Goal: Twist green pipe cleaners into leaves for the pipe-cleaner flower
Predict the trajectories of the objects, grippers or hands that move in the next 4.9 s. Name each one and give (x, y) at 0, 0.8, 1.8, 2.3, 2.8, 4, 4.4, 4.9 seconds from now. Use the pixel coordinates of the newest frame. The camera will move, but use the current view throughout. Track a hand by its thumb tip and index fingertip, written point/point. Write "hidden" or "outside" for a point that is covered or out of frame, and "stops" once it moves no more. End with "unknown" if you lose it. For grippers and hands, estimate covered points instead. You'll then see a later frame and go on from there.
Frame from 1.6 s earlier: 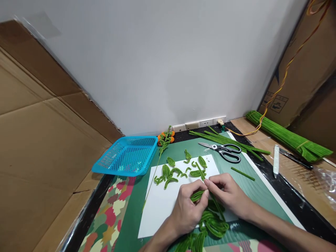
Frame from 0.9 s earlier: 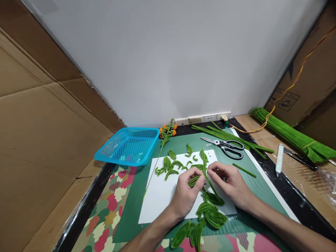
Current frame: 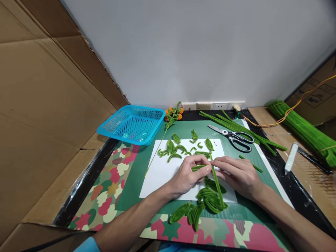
green pipe-cleaner leaf: (202, 167) (201, 171) (203, 167) (213, 165) (209, 160) (209, 155) (208, 156) (212, 159)
left hand: (214, 167)/(209, 172) (213, 171)/(210, 177) (213, 166)/(211, 170) (219, 170)/(216, 165) (214, 163)/(214, 165) (208, 157)/(203, 162) (209, 159)/(203, 166) (212, 161)/(206, 168)
right hand: (217, 171)/(211, 165) (215, 168)/(215, 180) (212, 162)/(214, 169) (219, 150)/(219, 157) (217, 153)/(217, 160) (210, 163)/(213, 170) (207, 168)/(209, 173) (221, 153)/(218, 155)

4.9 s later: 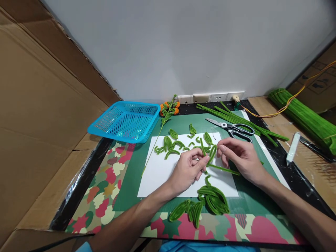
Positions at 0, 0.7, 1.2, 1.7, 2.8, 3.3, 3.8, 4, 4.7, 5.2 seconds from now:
green pipe-cleaner leaf: (211, 155) (214, 158) (215, 163) (214, 155) (216, 143) (204, 128) (208, 131) (205, 133) (213, 144) (214, 135)
left hand: (211, 157)/(204, 164) (216, 163)/(210, 167) (207, 169)/(211, 171) (215, 162)/(210, 163) (219, 148)/(215, 152) (209, 132)/(207, 139) (215, 134)/(209, 142) (216, 135)/(212, 144) (219, 155)/(217, 161) (219, 138)/(217, 148)
right hand: (220, 148)/(217, 150) (218, 149)/(220, 157) (215, 152)/(228, 163) (219, 147)/(224, 159) (217, 162)/(215, 160) (209, 131)/(213, 141) (210, 131)/(210, 139) (209, 132)/(209, 138) (209, 147)/(212, 150) (209, 135)/(217, 138)

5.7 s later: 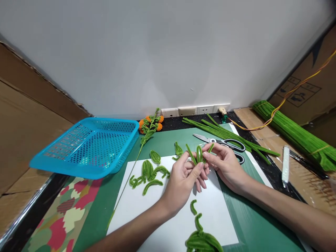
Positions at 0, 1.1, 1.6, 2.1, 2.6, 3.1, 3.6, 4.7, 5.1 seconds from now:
green pipe-cleaner leaf: (200, 155) (200, 160) (192, 161) (194, 163) (196, 165) (197, 165) (197, 165) (199, 163) (200, 163)
left hand: (205, 162)/(202, 163) (205, 162)/(200, 163) (195, 155)/(193, 158) (198, 157)/(193, 158) (199, 157)/(198, 163) (200, 158)/(200, 168) (203, 162)/(201, 172) (203, 161)/(201, 167) (205, 163)/(206, 169)
right hand: (203, 155)/(203, 151) (200, 152)/(194, 147) (195, 159)/(190, 156) (197, 159)/(195, 158) (197, 162)/(199, 163) (198, 159)/(199, 159) (196, 168)/(200, 163) (202, 158)/(202, 153) (202, 158)/(203, 156)

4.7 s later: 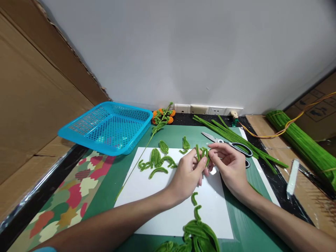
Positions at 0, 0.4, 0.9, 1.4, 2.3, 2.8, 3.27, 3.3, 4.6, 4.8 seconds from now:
left hand: (209, 156)/(206, 162) (211, 158)/(211, 164) (210, 158)/(209, 163) (211, 159)/(206, 165) (206, 154)/(203, 152) (206, 153)/(202, 155) (208, 153)/(202, 158) (208, 153)/(202, 158) (210, 155)/(204, 163) (209, 155)/(203, 161)
right hand: (209, 152)/(209, 148) (209, 153)/(210, 151) (208, 153)/(208, 149) (208, 152)/(208, 150) (209, 152)/(207, 149) (208, 153)/(207, 148) (207, 157)/(206, 153) (207, 158)/(206, 154) (209, 160)/(207, 163) (208, 158)/(205, 158)

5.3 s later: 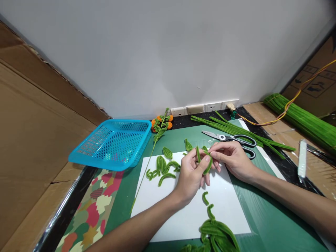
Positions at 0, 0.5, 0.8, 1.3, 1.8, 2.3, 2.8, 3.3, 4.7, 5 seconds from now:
left hand: (213, 155)/(210, 160) (212, 154)/(211, 159) (220, 161)/(216, 168) (211, 156)/(210, 162) (207, 153)/(206, 162) (211, 157)/(210, 161) (210, 155)/(210, 160) (209, 155)/(210, 161) (209, 154)/(208, 159) (210, 154)/(208, 159)
right hand: (210, 156)/(207, 154) (211, 155)/(207, 155) (216, 149)/(207, 146) (217, 155)/(207, 154) (214, 157)/(211, 157) (215, 157)/(215, 160) stops

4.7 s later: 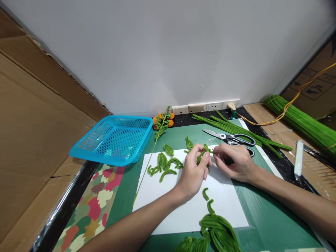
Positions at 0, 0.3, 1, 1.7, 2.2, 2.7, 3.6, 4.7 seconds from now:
green pipe-cleaner leaf: (203, 154) (204, 153) (205, 154) (203, 155) (210, 164) (210, 167) (210, 170) (211, 172)
left hand: (210, 151)/(208, 156) (212, 151)/(209, 156) (212, 151)/(210, 156) (213, 152)/(211, 155) (222, 164)/(219, 168) (227, 167)/(223, 171) (230, 174)/(223, 178) (220, 169)/(219, 175)
right hand: (217, 155)/(214, 157) (216, 154)/(215, 155) (217, 155)/(219, 159) (219, 154)/(208, 153) (227, 164)/(216, 159) (231, 167)/(222, 161) (231, 170)/(222, 173) (218, 163)/(227, 173)

